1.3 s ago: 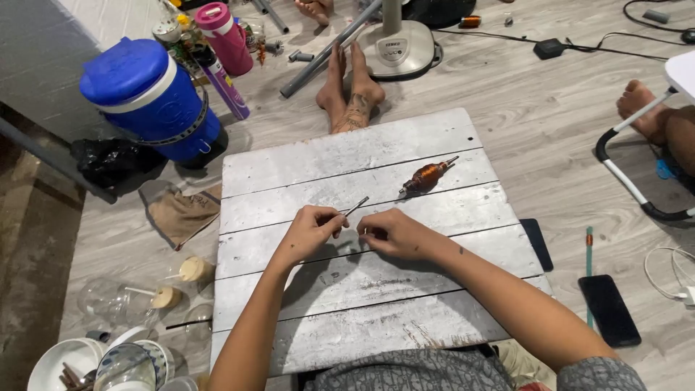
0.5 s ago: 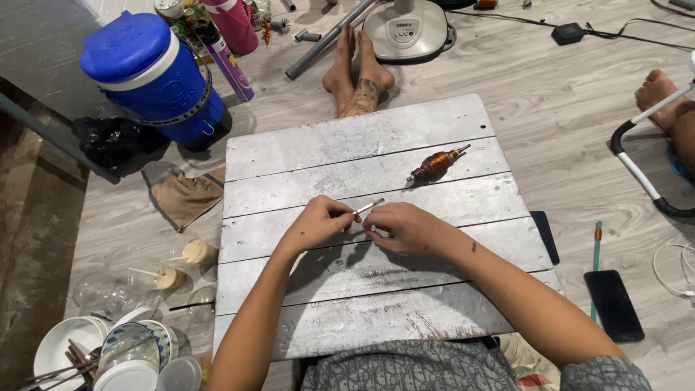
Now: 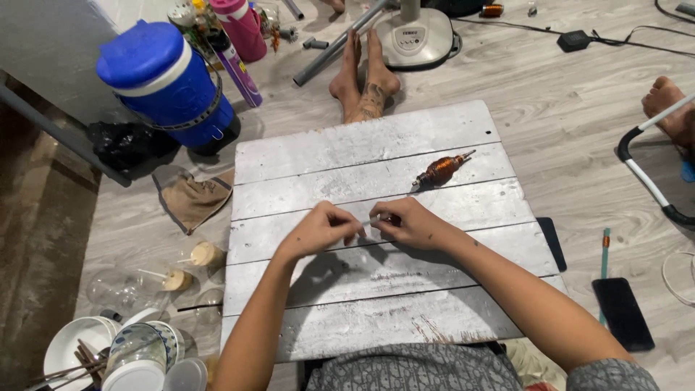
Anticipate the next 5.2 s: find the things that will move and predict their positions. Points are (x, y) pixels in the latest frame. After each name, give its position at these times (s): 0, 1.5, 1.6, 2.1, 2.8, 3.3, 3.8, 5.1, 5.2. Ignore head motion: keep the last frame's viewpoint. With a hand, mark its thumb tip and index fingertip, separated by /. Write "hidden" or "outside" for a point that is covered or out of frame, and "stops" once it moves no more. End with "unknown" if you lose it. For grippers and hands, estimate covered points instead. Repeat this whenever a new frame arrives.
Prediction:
thin metal rod: (366, 224) (375, 246) (375, 241) (366, 209) (378, 236) (367, 217) (385, 243) (390, 245) (374, 228)
left hand: (358, 230)/(362, 240) (379, 258)/(378, 256) (379, 251)/(376, 250) (358, 215)/(363, 230) (371, 239)/(370, 253) (359, 220)/(364, 230) (371, 242)/(376, 251) (376, 243)/(378, 253) (372, 230)/(375, 241)

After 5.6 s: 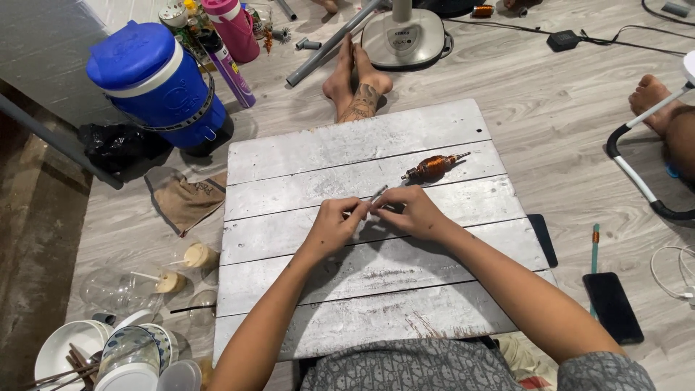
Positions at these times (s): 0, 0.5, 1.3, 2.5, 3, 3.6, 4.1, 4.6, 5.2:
thin metal rod: (370, 200) (367, 207) (402, 240) (205, 158) (347, 200) (377, 228) (354, 213) (349, 217) (344, 222)
left hand: (368, 205)/(368, 221) (363, 213)/(360, 220) (396, 243)/(385, 243) (203, 158)/(215, 179) (348, 205)/(340, 215) (367, 233)/(364, 245) (346, 223)/(347, 231) (340, 229)/(337, 243) (343, 229)/(339, 238)
right hand: (376, 213)/(373, 211) (374, 217)/(372, 214) (430, 186)/(424, 156) (431, 177)/(432, 147) (442, 171)/(422, 138) (377, 225)/(377, 225) (372, 232)/(375, 227) stops

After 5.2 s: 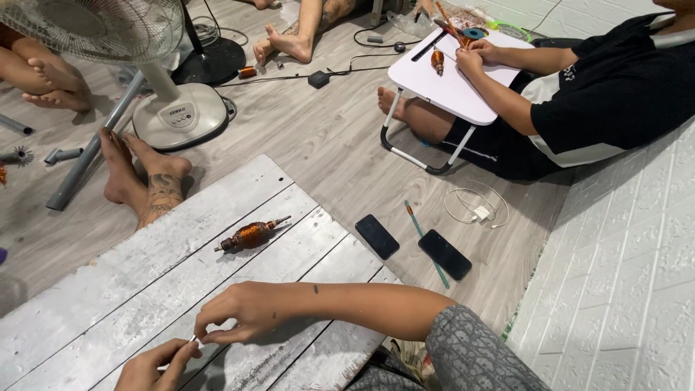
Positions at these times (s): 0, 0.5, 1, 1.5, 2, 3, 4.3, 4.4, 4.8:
thin metal rod: (192, 341) (190, 330) (230, 354) (195, 337) (180, 328) (227, 361) (225, 361) (202, 354) (209, 350)
left hand: (193, 350)/(196, 362) (185, 342)/(192, 357) (220, 373)/(230, 376) (189, 350)/(197, 364) (174, 344)/(187, 352) (220, 377)/(232, 377) (211, 370)/(220, 378) (189, 358)/(201, 369) (201, 363)/(216, 360)
right hand: (213, 342)/(208, 340) (219, 342)/(209, 344) (219, 330)/(220, 331) (211, 346)/(210, 347) (214, 349)/(215, 349) (213, 340)/(216, 338) (208, 337)/(206, 336) (209, 345)/(208, 343) (214, 333)/(213, 334)

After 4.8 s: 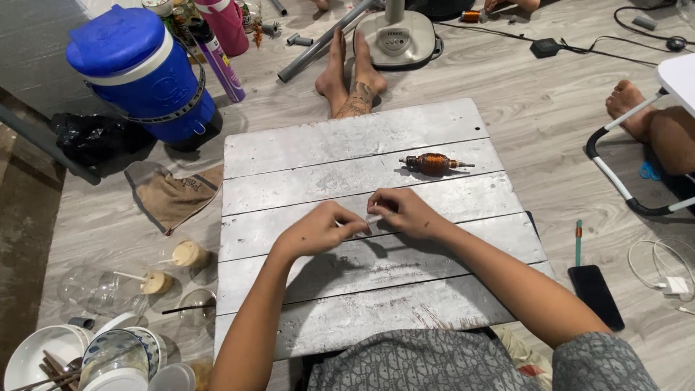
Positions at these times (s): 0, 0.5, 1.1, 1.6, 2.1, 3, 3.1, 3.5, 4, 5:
thin metal rod: (369, 220) (358, 199) (360, 201) (364, 223) (377, 236) (381, 245) (369, 228) (369, 218) (351, 195) (357, 219)
left hand: (362, 225)/(369, 232) (349, 210)/(355, 214) (353, 212)/(358, 217) (355, 230)/(364, 239) (368, 242)/(375, 243) (369, 251)/(374, 257) (361, 235)/(365, 247) (363, 224)/(368, 233) (347, 204)/(349, 214) (352, 226)/(349, 243)

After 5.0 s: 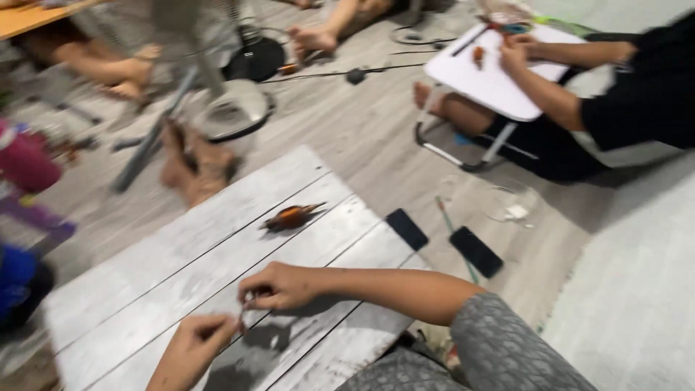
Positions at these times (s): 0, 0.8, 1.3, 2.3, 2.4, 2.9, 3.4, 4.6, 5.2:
thin metal rod: (241, 314) (254, 324) (232, 300) (252, 321) (235, 307) (254, 322) (272, 335) (235, 301) (251, 316)
left hand: (237, 324)/(244, 342) (246, 330)/(256, 347) (226, 310)/(233, 318) (244, 325)/(250, 337) (229, 316)/(235, 328) (240, 333)/(245, 341) (264, 347)/(271, 362) (231, 316)/(239, 329) (246, 324)/(248, 340)
right hand: (255, 306)/(249, 307) (259, 312)/(254, 310) (258, 313)/(247, 315) (253, 322)/(250, 319) (256, 325)/(252, 323) (256, 333)/(252, 334) (259, 314)/(256, 313) (263, 319)/(256, 318) (257, 317)/(253, 313)

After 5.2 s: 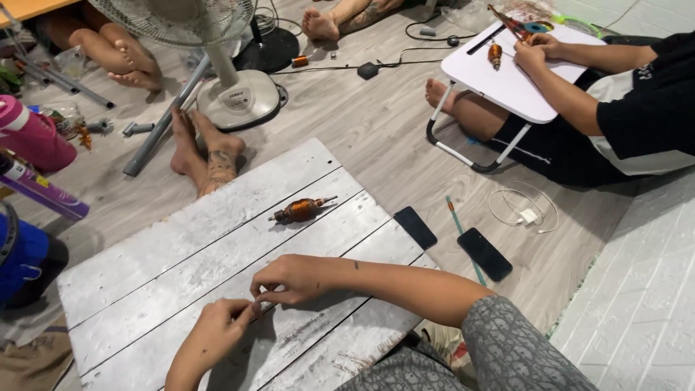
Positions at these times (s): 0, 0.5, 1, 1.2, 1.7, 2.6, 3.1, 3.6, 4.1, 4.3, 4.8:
thin metal rod: (258, 302) (265, 303) (247, 284) (264, 306) (242, 285) (130, 268) outside (161, 298) (235, 285) (257, 305) (233, 278)
copper-wound motor armature: (301, 210) (301, 210) (301, 210) (301, 210) (301, 210) (297, 242) (303, 217) (307, 212) (302, 218) stops
left hand: (253, 309)/(256, 325) (254, 311)/(264, 317) (237, 299)/(249, 302) (253, 317)/(265, 316) (240, 295)/(247, 301) (129, 276)/(144, 277) outside (164, 301)/(173, 310) (232, 291)/(233, 303) (243, 317)/(249, 328) (225, 294)/(232, 293)
right hand: (265, 303)/(261, 299) (259, 289)/(263, 290) (264, 301)/(264, 302) (259, 281)/(260, 280) (261, 302)/(259, 299) (302, 259)/(287, 230) (301, 228)/(308, 208) (302, 221)/(316, 198) (244, 302)/(244, 302) (255, 288)/(258, 290) (252, 283)/(251, 282)

